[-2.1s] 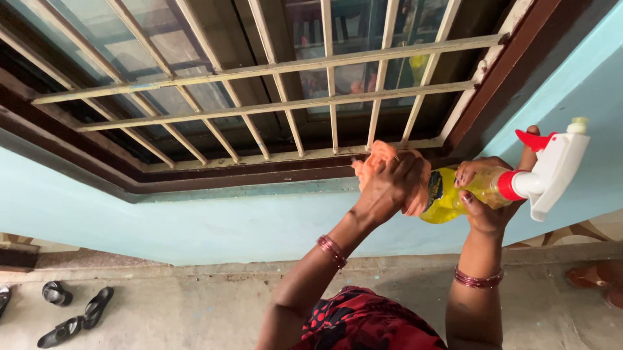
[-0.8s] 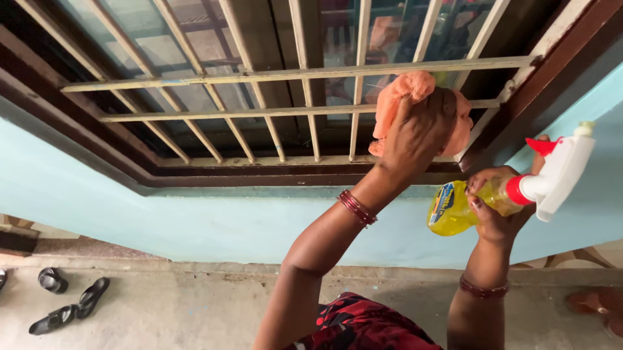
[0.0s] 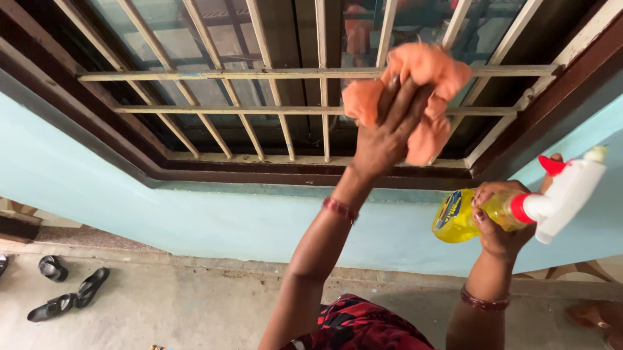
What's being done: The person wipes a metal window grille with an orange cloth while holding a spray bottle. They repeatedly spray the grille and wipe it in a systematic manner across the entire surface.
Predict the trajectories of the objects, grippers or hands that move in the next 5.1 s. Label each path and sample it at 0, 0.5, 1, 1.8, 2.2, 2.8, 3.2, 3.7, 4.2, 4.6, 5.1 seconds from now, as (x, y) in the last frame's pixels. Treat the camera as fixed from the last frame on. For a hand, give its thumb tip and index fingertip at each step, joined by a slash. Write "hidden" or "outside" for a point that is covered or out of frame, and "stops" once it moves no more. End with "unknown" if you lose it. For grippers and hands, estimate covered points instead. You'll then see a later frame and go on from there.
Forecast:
orange cloth: (414, 95) (397, 103) (364, 123) (336, 131) (334, 119) (328, 115) (284, 106) (297, 103) (283, 115) (276, 126) (243, 103)
yellow spray bottle with white and red trigger head: (510, 207) (513, 205) (497, 208) (456, 189) (432, 186) (433, 189) (427, 192) (426, 192) (368, 180) (348, 187) (351, 195)
left hand: (408, 123)/(421, 93) (409, 112)/(411, 88) (353, 150)/(360, 126) (329, 147)/(328, 126) (373, 136)/(350, 101) (349, 127)/(351, 95) (289, 133)/(284, 113) (307, 129)/(305, 104) (301, 126)/(296, 95) (281, 154)/(278, 135) (268, 111)/(261, 85)
right hand: (476, 207)/(555, 171) (476, 204)/(545, 168) (460, 204)/(490, 181) (426, 191)/(494, 148) (400, 194)/(457, 138) (398, 190)/(460, 144) (395, 192)/(458, 148) (391, 192)/(459, 142) (337, 190)/(386, 130) (320, 194)/(368, 138) (324, 198)/(377, 150)

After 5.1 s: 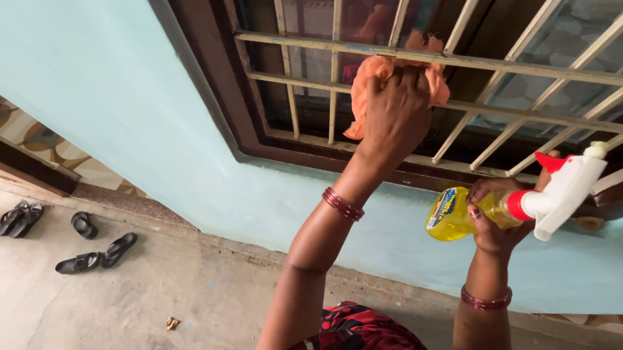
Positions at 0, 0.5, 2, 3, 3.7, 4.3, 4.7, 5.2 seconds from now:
orange cloth: (394, 86) (380, 113) (321, 101) (298, 133) (295, 123) (375, 116) (346, 161) (332, 120)
yellow spray bottle with white and red trigger head: (506, 206) (511, 202) (433, 187) (441, 196) (437, 193) (446, 200) (448, 200) (440, 199)
left hand: (421, 99)/(425, 69) (380, 131)/(388, 107) (316, 125)/(319, 107) (328, 153)/(294, 133) (307, 135)/(293, 111) (378, 134)/(370, 113) (356, 164)/(344, 141) (349, 129)/(334, 114)
right hand: (471, 203)/(550, 164) (476, 199)/(551, 165) (403, 189)/(463, 139) (410, 198)/(456, 153) (406, 195)/(441, 157) (410, 203)/(476, 152) (414, 202)/(473, 154) (408, 201)/(463, 153)

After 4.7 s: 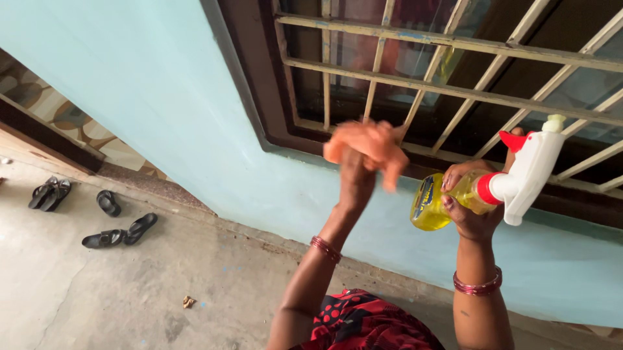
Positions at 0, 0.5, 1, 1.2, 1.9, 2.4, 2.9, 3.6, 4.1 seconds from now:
orange cloth: (370, 148) (356, 107) (389, 110) (400, 103) (445, 122) (436, 135) (448, 120) (493, 125) (502, 136)
yellow spray bottle with white and red trigger head: (480, 191) (471, 188) (466, 189) (467, 189) (463, 191) (472, 188) (580, 202) (579, 193) (609, 207)
left hand: (380, 152)/(369, 128) (373, 117)/(359, 100) (408, 120)/(402, 98) (413, 108)/(404, 90) (453, 137)/(446, 112) (433, 148)/(430, 121) (448, 130)/(440, 97) (481, 147)/(468, 112) (496, 148)/(488, 124)
right hand: (443, 192)/(509, 143) (436, 190)/(498, 143) (429, 191)/(500, 141) (430, 190)/(501, 141) (425, 191)/(442, 178) (439, 190)/(478, 155) (539, 206)/(581, 179) (542, 200)/(555, 184) (566, 213)/(616, 168)

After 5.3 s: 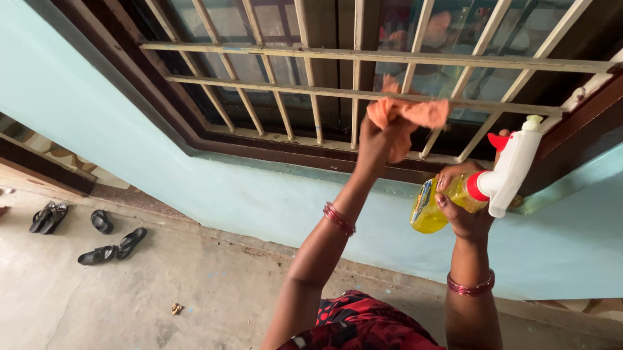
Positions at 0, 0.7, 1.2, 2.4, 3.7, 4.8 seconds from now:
orange cloth: (402, 117) (397, 153) (457, 122) (453, 145) (487, 162) (565, 69)
yellow spray bottle with white and red trigger head: (470, 189) (468, 195) (470, 198) (482, 197) (538, 213) (537, 205)
left hand: (402, 122)/(398, 107) (404, 171)/(395, 144) (457, 128)/(447, 110) (445, 157)/(442, 125) (478, 175)/(483, 156) (566, 94)/(600, 59)
right hand: (438, 191)/(475, 152) (433, 195)/(504, 146) (434, 197)/(472, 167) (450, 195)/(520, 152) (505, 205)/(559, 188) (500, 198)/(594, 172)

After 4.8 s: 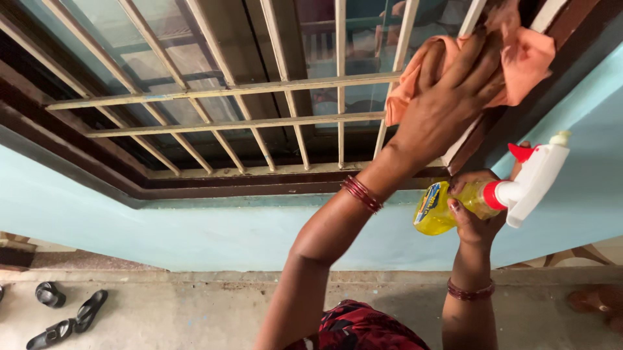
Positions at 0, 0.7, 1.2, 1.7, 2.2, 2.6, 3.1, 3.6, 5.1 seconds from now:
orange cloth: (477, 70) (436, 77) (432, 84) (407, 75) (335, 95) (348, 79) (257, 78) (264, 87) (171, 108)
yellow spray bottle with white and red trigger head: (485, 196) (490, 203) (494, 203) (424, 198) (437, 203) (438, 195) (422, 202) (385, 192) (310, 208)
left hand: (484, 92)/(503, 58) (433, 102)/(438, 75) (423, 116)/(437, 79) (382, 92)/(387, 61) (336, 118)/(311, 90) (339, 95)/(326, 71) (273, 100)/(253, 89) (273, 114)/(269, 86) (192, 120)/(173, 102)
right hand: (451, 196)/(525, 156) (453, 200)/(528, 164) (458, 198)/(537, 162) (399, 207)/(418, 179) (407, 207)/(434, 171) (409, 204)/(460, 163) (392, 204)/(437, 161) (360, 199)/(377, 182) (289, 214)/(312, 182)

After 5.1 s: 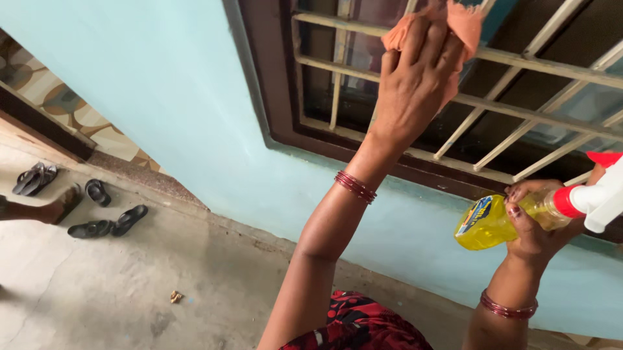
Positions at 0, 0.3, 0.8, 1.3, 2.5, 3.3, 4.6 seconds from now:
orange cloth: (440, 39) (446, 36) (392, 17) (374, 41) (338, 46) (339, 77) (388, 57)
yellow spray bottle with white and red trigger head: (550, 206) (525, 204) (500, 202) (544, 212) (553, 220) (550, 227) (548, 226)
left hand: (449, 61)/(456, 33) (442, 86)/(451, 45) (389, 39)/(401, 9) (371, 77)/(375, 64) (335, 65)/(331, 46) (351, 94)/(340, 71) (410, 80)/(398, 50)
right hand: (515, 202)/(561, 179) (493, 198)/(534, 186) (473, 201)/(545, 162) (514, 207)/(541, 200) (525, 211)/(551, 199) (515, 215)/(567, 196) (512, 213)/(538, 209)

